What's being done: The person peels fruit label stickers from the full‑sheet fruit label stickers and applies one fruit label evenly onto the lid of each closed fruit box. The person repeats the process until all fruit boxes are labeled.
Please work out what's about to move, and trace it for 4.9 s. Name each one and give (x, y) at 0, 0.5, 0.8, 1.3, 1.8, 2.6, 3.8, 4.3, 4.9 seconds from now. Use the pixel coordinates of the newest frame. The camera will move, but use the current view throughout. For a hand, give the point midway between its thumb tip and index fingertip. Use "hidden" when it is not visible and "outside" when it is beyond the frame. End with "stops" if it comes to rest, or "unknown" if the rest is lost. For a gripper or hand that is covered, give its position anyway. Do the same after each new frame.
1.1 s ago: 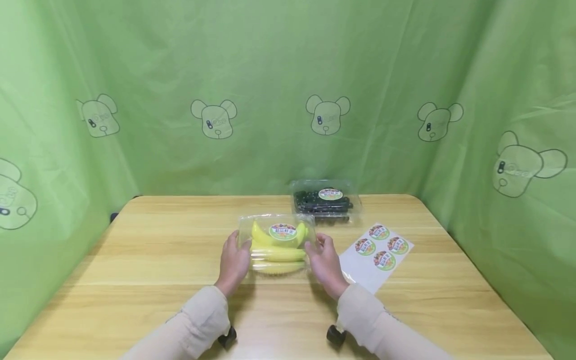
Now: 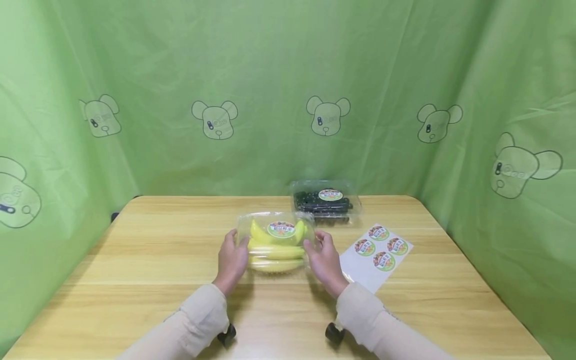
clear plastic box of bananas: (276, 242) (272, 239) (270, 238) (267, 237) (262, 236) (258, 231) (255, 223) (255, 219) (253, 218)
right hand: (324, 234) (320, 232) (319, 231) (316, 230) (311, 229) (305, 224) (302, 218) stops

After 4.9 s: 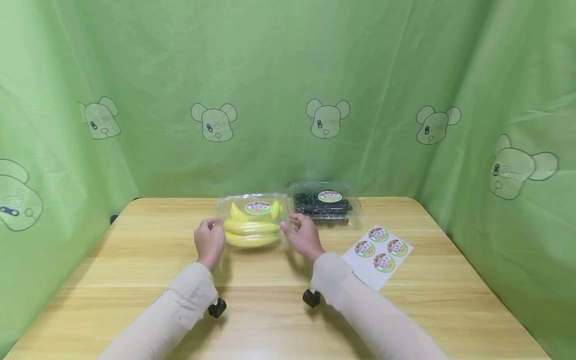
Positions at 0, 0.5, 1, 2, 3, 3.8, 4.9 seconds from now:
left hand: (235, 218) (235, 216) (234, 215) (237, 212) (240, 208) stops

